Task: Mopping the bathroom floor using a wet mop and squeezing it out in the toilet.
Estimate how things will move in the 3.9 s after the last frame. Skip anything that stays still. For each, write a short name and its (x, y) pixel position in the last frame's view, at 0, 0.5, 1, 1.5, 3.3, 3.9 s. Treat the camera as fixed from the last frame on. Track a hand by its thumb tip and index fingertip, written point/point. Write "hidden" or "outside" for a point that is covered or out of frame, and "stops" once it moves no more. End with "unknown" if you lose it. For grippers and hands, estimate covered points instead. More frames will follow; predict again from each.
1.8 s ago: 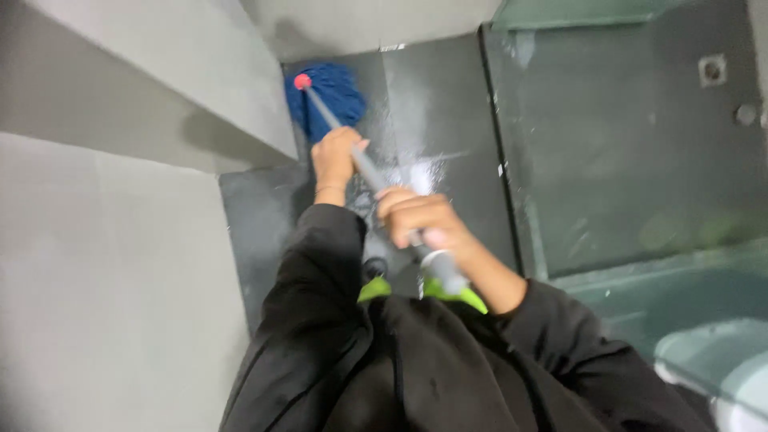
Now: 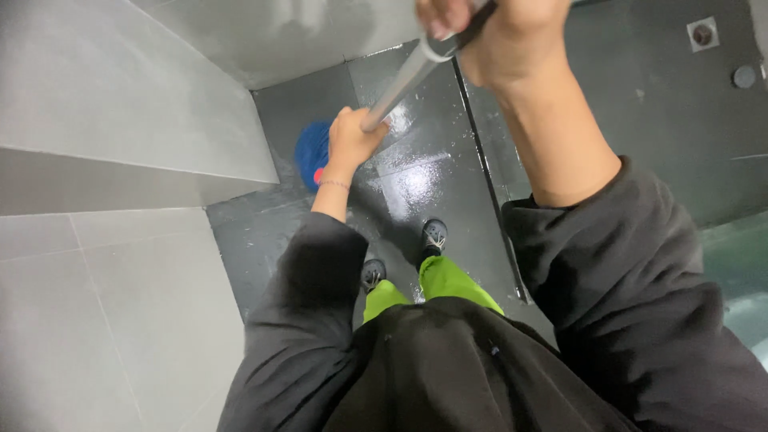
blue cloth mop with grey handle: (320, 172) (434, 94) (468, 35) (506, 149) (375, 213) (327, 328)
left hand: (386, 125)/(375, 129) (459, 43)/(449, 47) (518, 35)/(500, 37) (558, 99)/(531, 102) (384, 164)/(373, 161) (381, 233)/(376, 225)
right hand: outside/(485, 14) outside outside unknown

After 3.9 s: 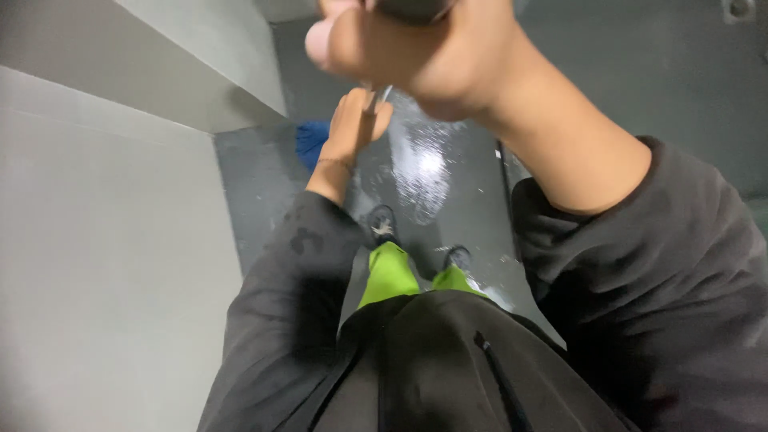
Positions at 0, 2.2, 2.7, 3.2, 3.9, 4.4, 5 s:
blue cloth mop with grey handle: (317, 144) (637, 393) outside outside outside outside outside
left hand: (385, 105)/(382, 100) (720, 394)/(676, 382) outside outside outside outside outside

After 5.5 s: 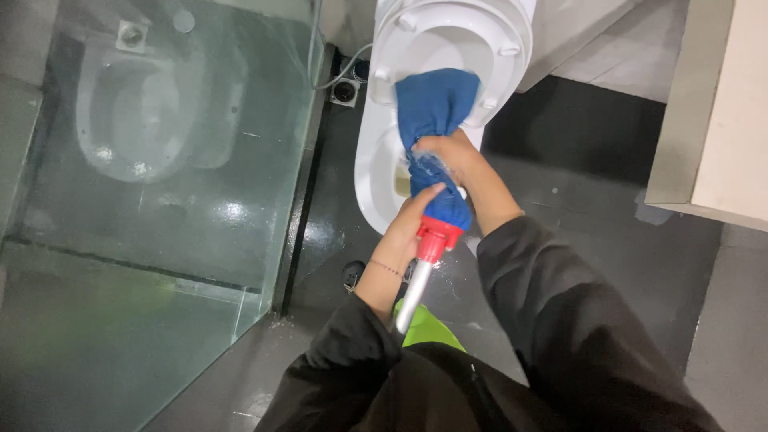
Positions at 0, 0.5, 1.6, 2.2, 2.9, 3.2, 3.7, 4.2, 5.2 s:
blue cloth mop with grey handle: (439, 226) (455, 220) (459, 240) (459, 202) (449, 220) (384, 201) (425, 247) (462, 267) (458, 232)
left hand: (435, 183)/(451, 189) (455, 182)/(447, 178) (461, 208)/(446, 197) (475, 205)/(424, 187) (427, 187)/(483, 196) (356, 174)/(376, 173) (447, 209)/(459, 197) (508, 226)/(500, 226) (470, 196)/(463, 180)
right hand: (419, 139)/(419, 131) (417, 163)/(441, 107) (420, 133)/(431, 123) (398, 148)/(405, 127) (415, 136)/(434, 129) (471, 139)/(482, 149) (430, 146)/(429, 151) (411, 163)/(422, 163) (403, 131)/(414, 140)

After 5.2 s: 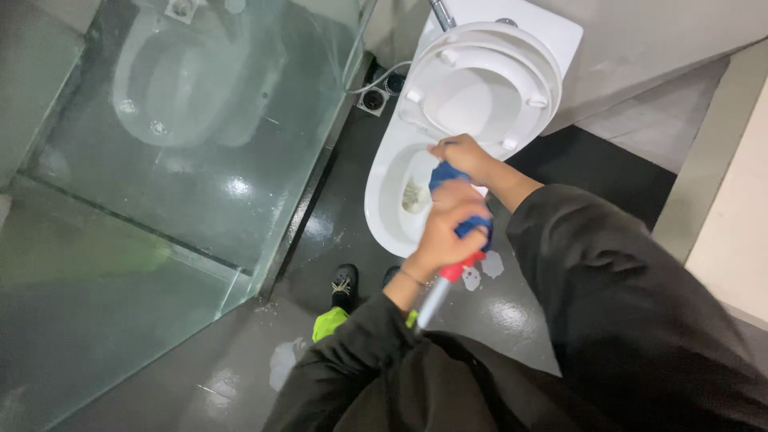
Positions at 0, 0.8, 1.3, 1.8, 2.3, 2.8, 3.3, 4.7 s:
blue cloth mop with grey handle: (462, 258) (397, 236) (393, 243) (359, 230) (393, 171) (453, 211) (388, 252) outside
left hand: (482, 227)/(478, 211) (415, 214)/(402, 216) (413, 235)/(393, 228) (401, 235)/(392, 222) (450, 217)/(443, 201) (466, 192)/(441, 182) (403, 171)/(393, 180) (224, 421)/(200, 427)
right hand: (429, 151)/(436, 160) (421, 192)/(427, 181) (414, 206)/(410, 203) (413, 178)/(404, 164) (387, 206)/(395, 202) (452, 128)/(461, 153) (354, 144)/(378, 155) outside

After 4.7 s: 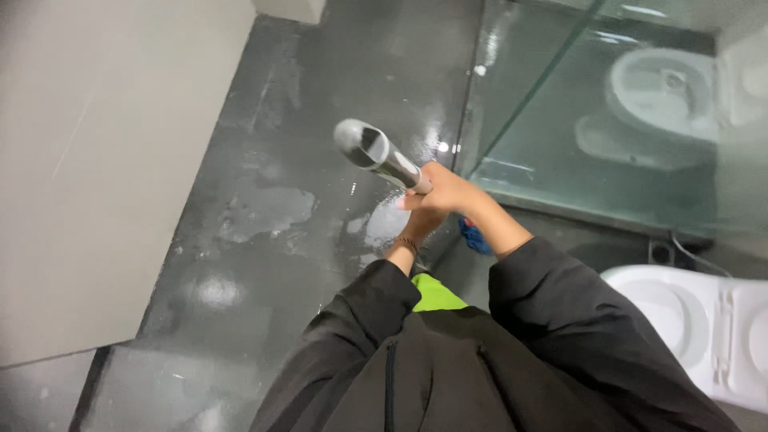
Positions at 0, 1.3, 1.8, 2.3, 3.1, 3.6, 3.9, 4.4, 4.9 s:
blue cloth mop with grey handle: (468, 223) (300, 15) outside outside outside outside outside outside outside
left hand: (450, 198)/(448, 180) outside outside outside outside outside outside outside outside
right hand: (400, 202)/(417, 195) outside outside outside outside outside outside outside outside

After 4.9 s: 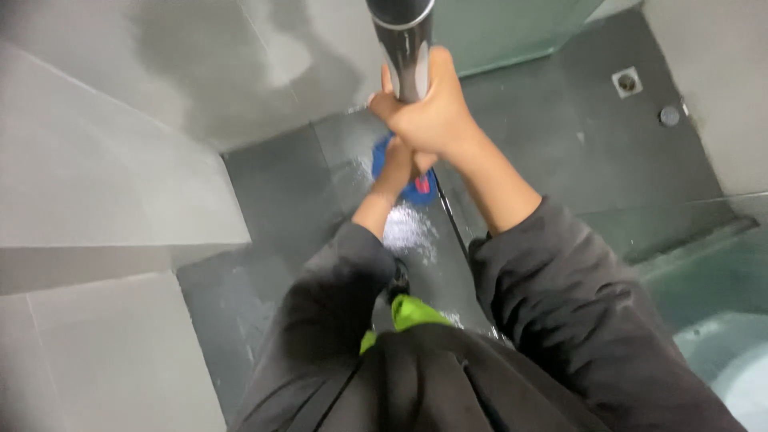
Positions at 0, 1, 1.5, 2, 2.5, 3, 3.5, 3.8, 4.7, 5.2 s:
blue cloth mop with grey handle: (422, 182) (401, 92) (444, 193) (406, 223) (325, 242) (184, 334) (243, 336) (335, 289) (526, 332) (509, 281)
left hand: (439, 151)/(433, 134) (434, 124)/(420, 126) (469, 152)/(452, 156) (434, 170)/(423, 177) (342, 189)/(338, 190) (250, 262)/(251, 263) (301, 250)/(297, 253) (388, 217)/(387, 206) (537, 253)/(524, 263) (521, 209)/(511, 211)
right hand: (377, 94)/(398, 99) (408, 112)/(424, 114) (414, 76)/(445, 75) (390, 128)/(423, 137) (288, 194)/(325, 194) (200, 307)/(229, 294) (224, 302)/(254, 295) (354, 263)/(386, 263) (570, 232)/(592, 243) (579, 225)/(599, 232)

